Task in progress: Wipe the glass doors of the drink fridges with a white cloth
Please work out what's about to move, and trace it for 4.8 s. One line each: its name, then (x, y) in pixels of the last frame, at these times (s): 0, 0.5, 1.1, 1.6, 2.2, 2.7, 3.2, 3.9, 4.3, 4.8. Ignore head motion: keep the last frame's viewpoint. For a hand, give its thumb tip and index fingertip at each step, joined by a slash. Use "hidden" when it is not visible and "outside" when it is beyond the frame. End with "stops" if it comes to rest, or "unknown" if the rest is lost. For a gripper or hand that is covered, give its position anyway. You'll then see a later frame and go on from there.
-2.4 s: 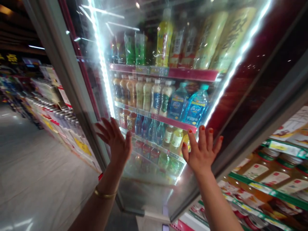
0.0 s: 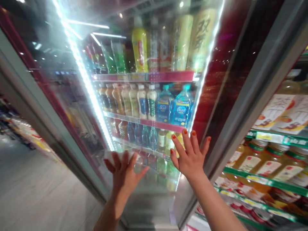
white cloth: (117, 158) (94, 152) (95, 134) (146, 129) (156, 161) (91, 190) (67, 181) (110, 171) (110, 167) (99, 175)
left hand: (141, 160)/(134, 146) (126, 151)/(107, 138) (139, 138)/(113, 123) (168, 143)/(168, 126) (171, 161)/(177, 150) (131, 171)/(106, 166) (123, 169)/(87, 169) (141, 164)/(124, 153) (143, 161)/(125, 149) (131, 162)/(109, 155)
right hand: (171, 147)/(171, 136) (172, 148)/(172, 136) (179, 149)/(193, 139) (184, 172)/(203, 160) (195, 171)/(209, 158) (167, 157)/(171, 146) (168, 158)/(172, 146) (167, 154)/(170, 143) stops

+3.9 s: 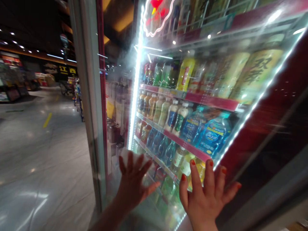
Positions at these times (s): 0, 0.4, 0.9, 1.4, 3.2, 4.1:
white cloth: (131, 161) (132, 157) (124, 160) (117, 145) (118, 155) (93, 173)
left hand: (155, 170)/(147, 151) (158, 168)/(149, 149) (147, 163)/(136, 147) (148, 155)/(130, 136) (152, 164)/(136, 143) (134, 190)/(129, 172)
right hand: (183, 173)/(192, 163) (184, 173)/(193, 164) (183, 173)/(191, 164) (198, 183)/(211, 172) (189, 190)/(212, 186) (175, 177)/(192, 163)

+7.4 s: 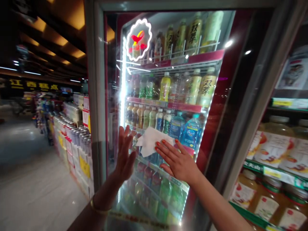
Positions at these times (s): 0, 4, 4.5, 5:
white cloth: (153, 141) (193, 211) (197, 204) (200, 169)
right hand: (164, 164)/(157, 151) (170, 191)/(189, 191) (180, 191)/(203, 196) (174, 171)/(191, 166)

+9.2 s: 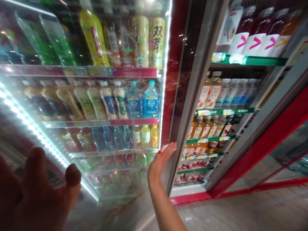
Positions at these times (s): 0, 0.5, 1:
white cloth: (167, 150) (154, 148) (129, 137)
right hand: (156, 155)/(170, 146) (139, 158)/(153, 145) (117, 161)/(122, 139)

